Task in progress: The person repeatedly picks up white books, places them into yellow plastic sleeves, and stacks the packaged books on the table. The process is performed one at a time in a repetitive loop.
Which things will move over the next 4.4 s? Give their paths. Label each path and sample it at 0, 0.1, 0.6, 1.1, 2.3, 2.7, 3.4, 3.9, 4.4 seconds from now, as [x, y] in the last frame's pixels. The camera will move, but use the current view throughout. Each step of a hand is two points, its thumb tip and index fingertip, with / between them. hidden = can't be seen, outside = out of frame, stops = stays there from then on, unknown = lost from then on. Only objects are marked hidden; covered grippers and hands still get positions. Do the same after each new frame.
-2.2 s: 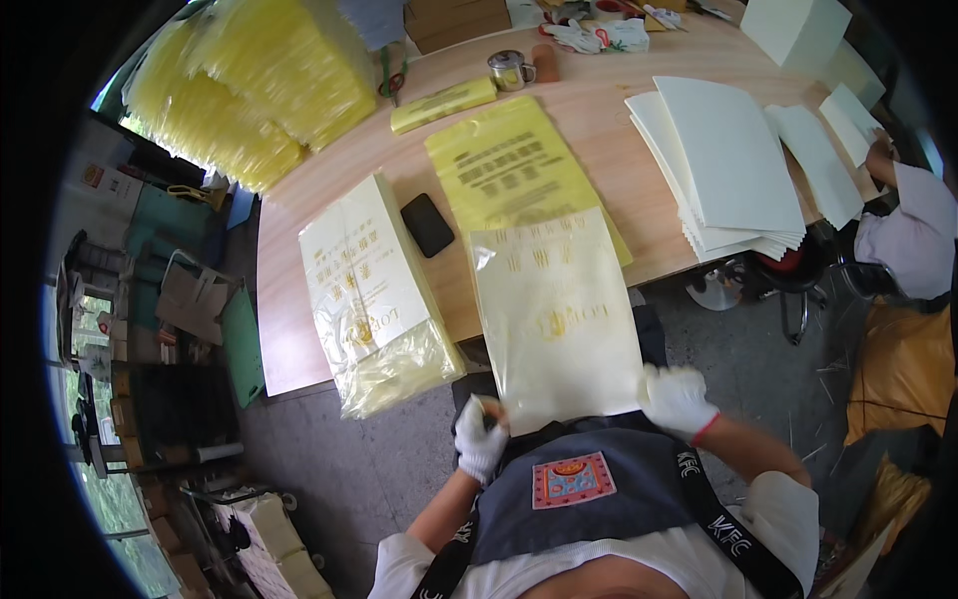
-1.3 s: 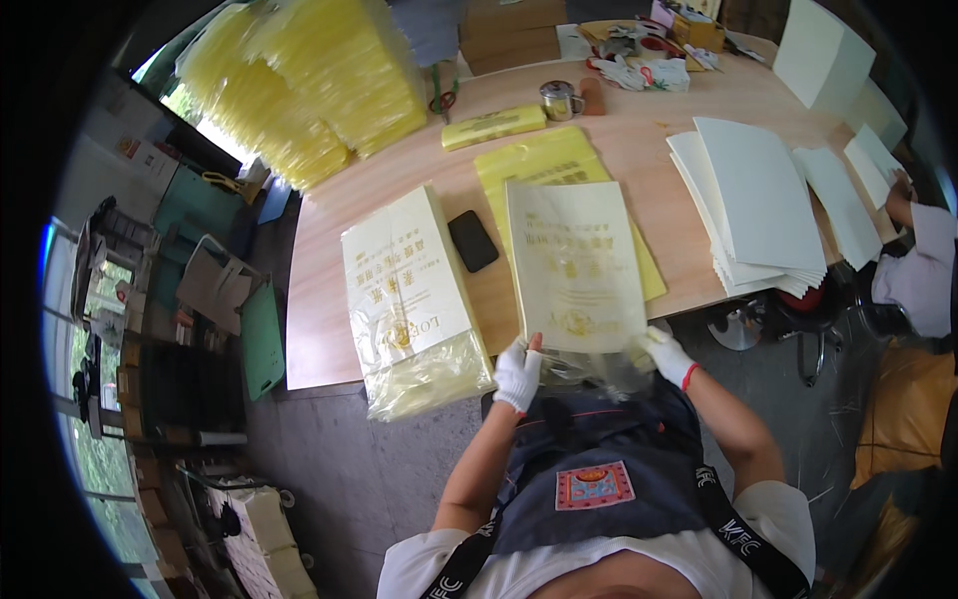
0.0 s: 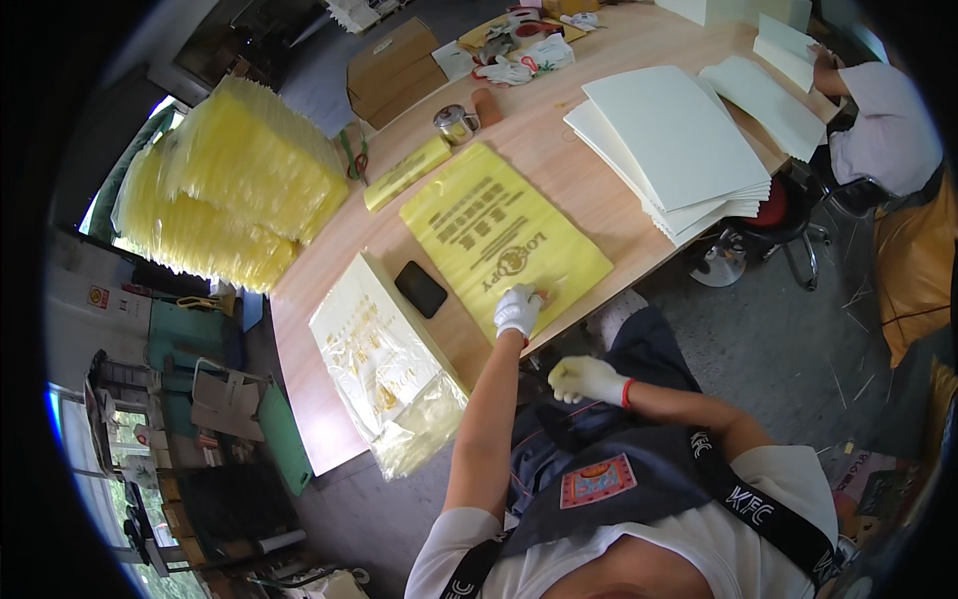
yellow plastic sleeve: [501, 240] [501, 243] [503, 243] [564, 268] [503, 254] [514, 273] [524, 246] [517, 283] [541, 348]
white book: [674, 135] [674, 135] [674, 135] [674, 135] [629, 248] [623, 243] [556, 265] [556, 333] [543, 344]
left hand: [541, 296]/[538, 295] [533, 291]/[532, 290] [456, 230]/[449, 214] [641, 325]/[653, 312] [599, 283]/[591, 260] [530, 263]/[527, 234] [625, 327]/[652, 299] [552, 386]/[550, 377] [557, 479]/[550, 478]
right hand: [554, 383]/[553, 382] [552, 340]/[554, 347] [575, 273]/[592, 279] [542, 271]/[541, 265] [676, 260]/[659, 251] [656, 294]/[666, 279] [558, 288]/[554, 275] [624, 324]/[634, 311] [658, 428]/[671, 421]

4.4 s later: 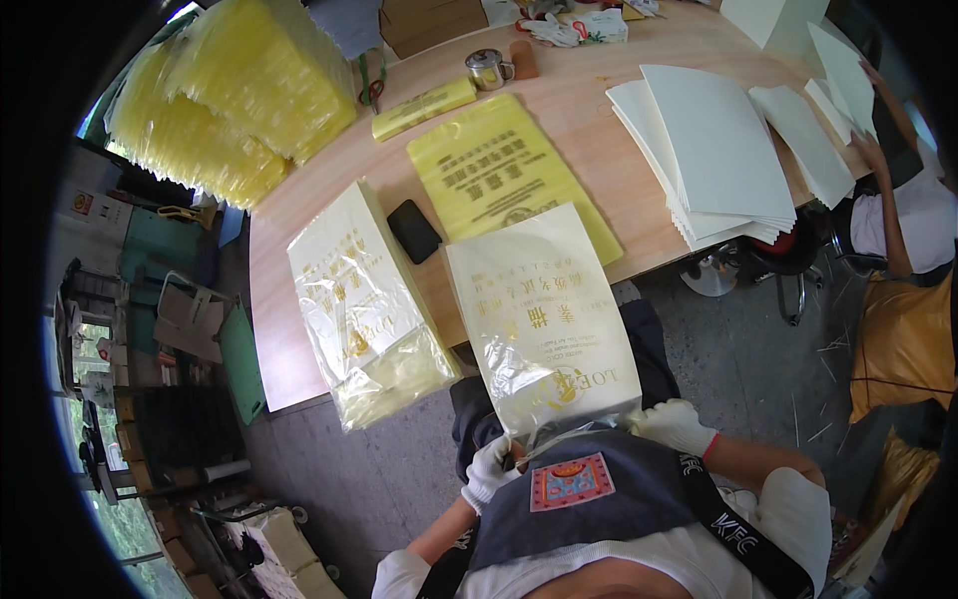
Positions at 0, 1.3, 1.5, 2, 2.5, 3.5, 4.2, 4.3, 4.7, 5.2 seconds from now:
yellow plastic sleeve: [542, 322] [357, 299] stops
white book: [542, 317] [345, 277] stops
yellow plastic sleeve: [494, 172] [494, 172] [494, 172] [494, 172] [494, 172] [509, 200] [575, 234] [554, 209] [537, 190] [509, 207]
white book: [717, 141] [717, 141] [717, 141] [717, 141] [717, 141] [717, 141] [717, 141] [717, 141] [721, 139] [649, 239]
left hand: [523, 457]/[516, 455] [344, 368]/[328, 353] [345, 368]/[321, 350] [674, 557]/[706, 515] [736, 482]/[757, 469] [486, 194]/[486, 177] [649, 337]/[664, 329] [618, 294]/[631, 278] [616, 238]/[621, 226] [604, 255]/[607, 244]
right hand: [633, 425]/[646, 421] [412, 328]/[418, 326] [479, 373]/[478, 374] [549, 362]/[543, 363] [567, 363]/[561, 365] [561, 237]/[568, 238] [559, 257]/[561, 249] [582, 264]/[579, 254] [701, 208]/[705, 198] [714, 267]/[701, 254]

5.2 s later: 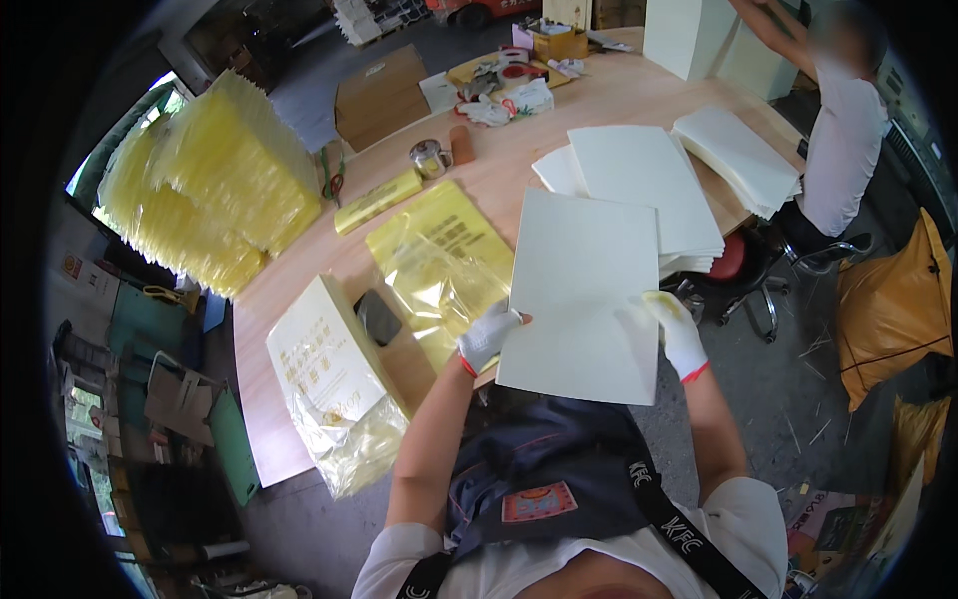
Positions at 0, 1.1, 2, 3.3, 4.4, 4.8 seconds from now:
yellow plastic sleeve: [442, 292] [446, 289] [496, 375] [314, 368] [332, 387] [332, 387]
white book: [581, 297] [505, 318] [496, 383] [298, 348] [322, 362] [322, 362]
yellow plastic sleeve: [437, 247] [437, 247] [437, 247] [437, 247] [437, 247] [455, 285]
left hand: [535, 320]/[539, 309] [537, 374]/[558, 347] [465, 457]/[455, 464] [286, 446]/[302, 445] [396, 381]/[382, 368] [489, 341]/[483, 341]
right hand: [637, 308]/[626, 299] [517, 332]/[511, 317] [580, 417]/[592, 410] [386, 374]/[386, 380] [493, 437]/[489, 428] [527, 420]/[526, 413]

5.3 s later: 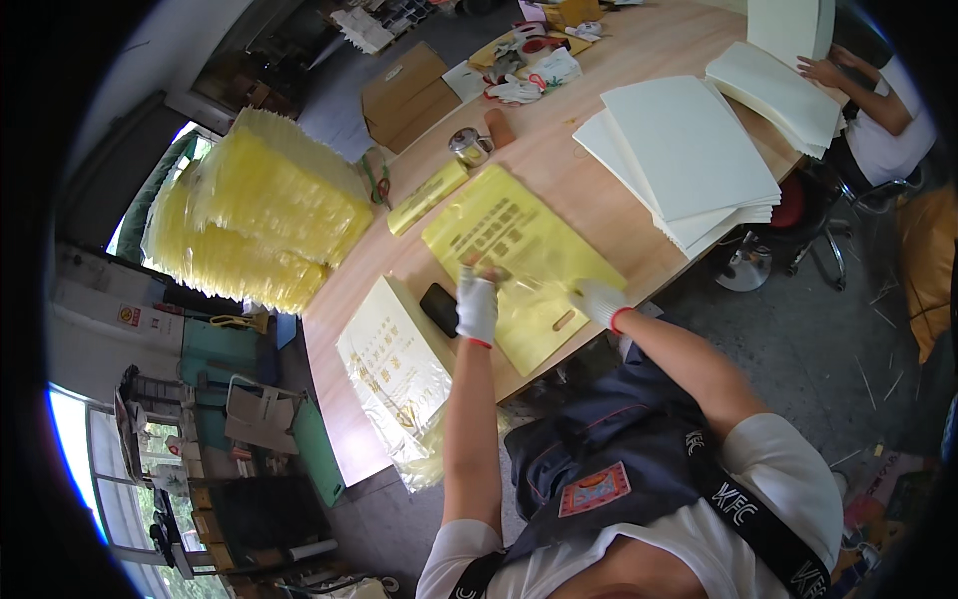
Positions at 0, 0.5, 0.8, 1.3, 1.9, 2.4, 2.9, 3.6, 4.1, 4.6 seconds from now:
yellow plastic sleeve: [524, 270] [562, 286] [532, 256] [539, 261] [547, 278] [482, 331] [506, 278] [514, 314] [529, 339] [537, 334]
white book: [689, 145] [689, 145] [689, 145] [698, 146] [651, 242] [584, 320] [559, 284] [567, 359] [550, 332] [545, 312]
left hand: [489, 271]/[481, 252] [641, 338]/[652, 335] [579, 304]/[582, 294] [632, 256]/[638, 249] [652, 336]/[643, 284] [579, 344]/[580, 295] [622, 331]/[637, 304] [534, 415]/[528, 417] [570, 443]/[563, 442] [535, 396]/[527, 389]
right hand: [571, 291]/[579, 293] [557, 301]/[561, 291] [635, 269]/[629, 260] [678, 219]/[683, 212] [657, 282]/[656, 272] [636, 335]/[646, 326] [566, 332]/[566, 313] [647, 355]/[657, 347] [660, 407]/[666, 399] [650, 339]/[647, 341]

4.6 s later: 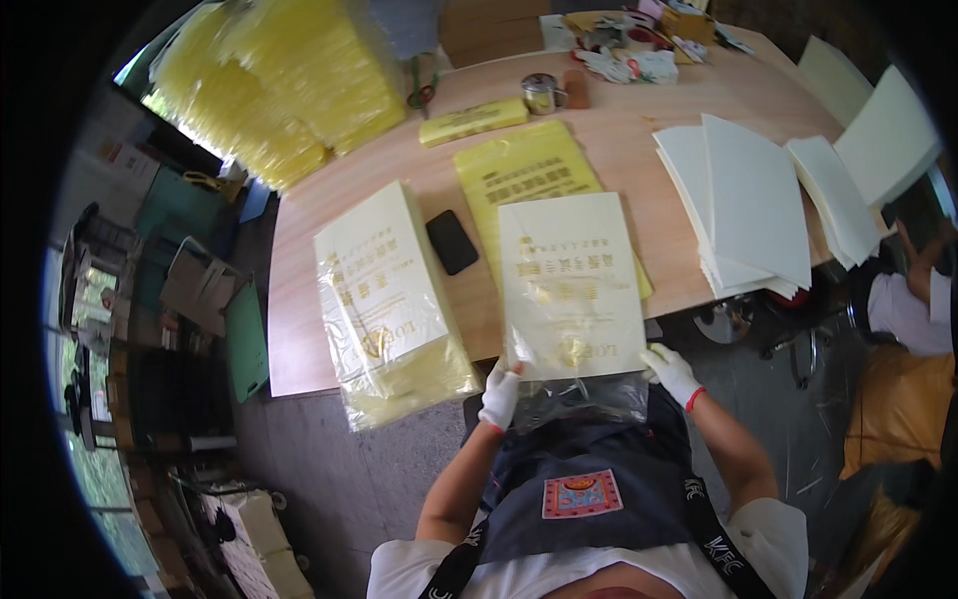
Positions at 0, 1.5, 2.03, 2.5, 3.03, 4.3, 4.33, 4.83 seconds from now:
yellow plastic sleeve: [572, 307] [392, 302] stops
white book: [569, 286] [384, 272] stops
yellow plastic sleeve: [527, 168] [565, 225] [573, 235] [643, 313] [576, 220] [580, 246] [582, 250] [623, 256]
white book: [756, 198] [756, 198] [756, 198] [756, 198] [763, 209] [645, 291] [642, 296] [624, 278]
left hand: [516, 364]/[506, 353] [574, 290]/[566, 289] [543, 208]/[543, 189] [672, 386]/[698, 388] [622, 276]/[628, 270] [556, 226]/[569, 193] [559, 234]/[574, 195] [674, 356]/[709, 346]
right hand: [647, 353]/[640, 353] [597, 377]/[592, 376] [620, 291]/[625, 304] [593, 265]/[596, 251] [723, 259]/[729, 240] [689, 356]/[702, 347] [684, 354]/[698, 345] [620, 291]/[607, 262]

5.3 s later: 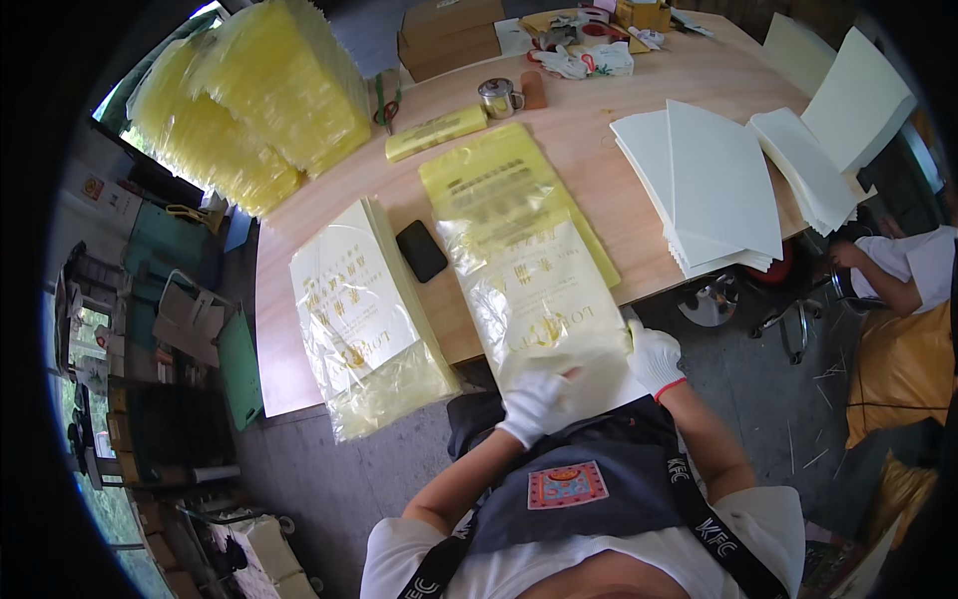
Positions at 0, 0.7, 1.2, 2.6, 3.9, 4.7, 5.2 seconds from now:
yellow plastic sleeve: [527, 277] [548, 301] [523, 287] [361, 317] stops
white book: [551, 329] [543, 277] [511, 265] [352, 289] stops
yellow plastic sleeve: [482, 168] [482, 168] [482, 168] [482, 168] [528, 219] [522, 232] [511, 261]
white book: [723, 178] [723, 178] [723, 178] [723, 178] [723, 178] [723, 183] [683, 251]
left hand: [561, 396]/[566, 375] [503, 419]/[501, 415] [481, 348]/[463, 336] [427, 316]/[411, 289] [558, 261]/[574, 241] [583, 274]/[592, 269] [611, 267]/[618, 257]
right hand: [623, 343]/[632, 322] [641, 378]/[653, 383] [591, 332]/[586, 337] [502, 383]/[498, 369] [581, 269]/[578, 275] [677, 228]/[681, 205] [640, 335]/[647, 300]

